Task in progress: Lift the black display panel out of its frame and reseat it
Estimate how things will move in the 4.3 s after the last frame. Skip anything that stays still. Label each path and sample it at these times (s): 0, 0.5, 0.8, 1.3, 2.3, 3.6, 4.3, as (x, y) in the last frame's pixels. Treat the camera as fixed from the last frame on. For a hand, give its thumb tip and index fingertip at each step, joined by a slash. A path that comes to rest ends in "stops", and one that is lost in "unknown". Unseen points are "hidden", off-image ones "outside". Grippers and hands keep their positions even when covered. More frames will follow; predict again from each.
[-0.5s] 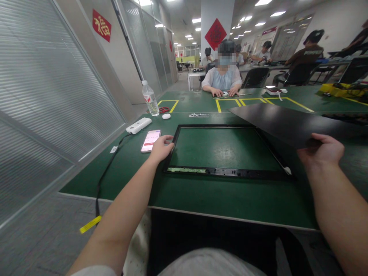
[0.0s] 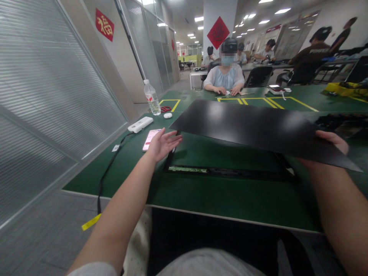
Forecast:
black display panel: (253, 129) (226, 138) (215, 136) (216, 138) (221, 141) (224, 144) (224, 144)
left hand: (166, 128)/(175, 132) (167, 133)/(173, 127) (160, 130)/(164, 125) (167, 133)/(170, 127) (176, 137)/(177, 132) (181, 142)/(179, 139) (182, 142)/(178, 139)
right hand: (314, 133)/(313, 128) (281, 137)/(273, 137) (281, 139)/(270, 134) (282, 139)/(277, 134) (295, 134)/(280, 138) (280, 138)/(273, 145) (277, 142)/(273, 146)

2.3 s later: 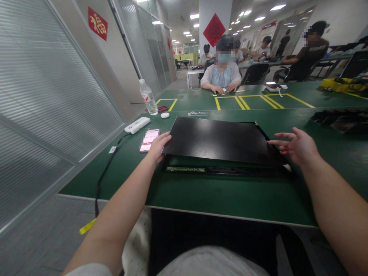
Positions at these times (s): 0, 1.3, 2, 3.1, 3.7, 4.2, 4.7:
left hand: (173, 137)/(174, 132) (178, 141)/(176, 138) (179, 142)/(175, 139) (179, 142)/(175, 139) (177, 141)/(174, 137) (180, 147)/(176, 145) (179, 148)/(176, 145)
right hand: (291, 131)/(277, 135) (277, 136)/(270, 143) (273, 139)/(269, 144) (269, 143)/(269, 144) (269, 144)/(271, 142) (273, 143)/(271, 141) (274, 143)/(272, 141)

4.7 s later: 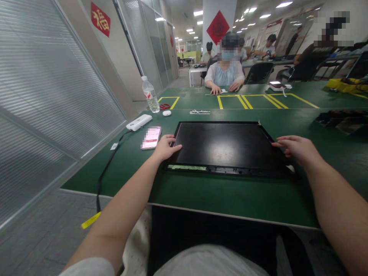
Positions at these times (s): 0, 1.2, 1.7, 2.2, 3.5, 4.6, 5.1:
left hand: (181, 146)/(178, 143) (181, 146)/(178, 143) (181, 147)/(178, 143) (180, 145)/(178, 138) (173, 137)/(174, 134) (178, 136)/(174, 130) (178, 136)/(179, 130)

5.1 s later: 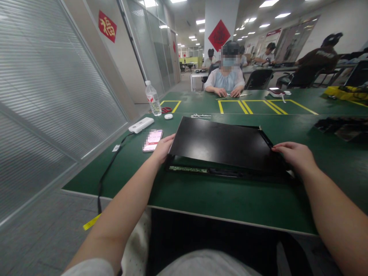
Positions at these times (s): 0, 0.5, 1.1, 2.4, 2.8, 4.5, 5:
black display panel: (223, 143) (221, 141) (224, 132) (301, 130) (305, 133) hidden (303, 135)
left hand: (179, 140)/(180, 134) (180, 140)/(182, 130) (169, 137)/(174, 124) (177, 150)/(182, 143) (170, 150)/(179, 142) stops

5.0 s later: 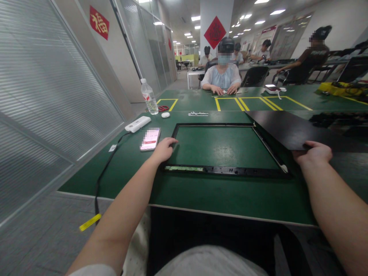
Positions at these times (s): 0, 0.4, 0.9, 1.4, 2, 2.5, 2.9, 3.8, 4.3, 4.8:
black display panel: (299, 130) (298, 130) (298, 129) (294, 127) (269, 124) (245, 134) (234, 135) (225, 134) (226, 137) (225, 139)
left hand: (169, 149)/(179, 142) (169, 149)/(179, 143) (169, 149)/(179, 143) (169, 148)/(178, 141) (172, 144)/(176, 137) (165, 129)/(176, 131) (173, 134)/(178, 126) (179, 137)/(179, 127) (183, 144)/(183, 134) (183, 147)/(180, 132)

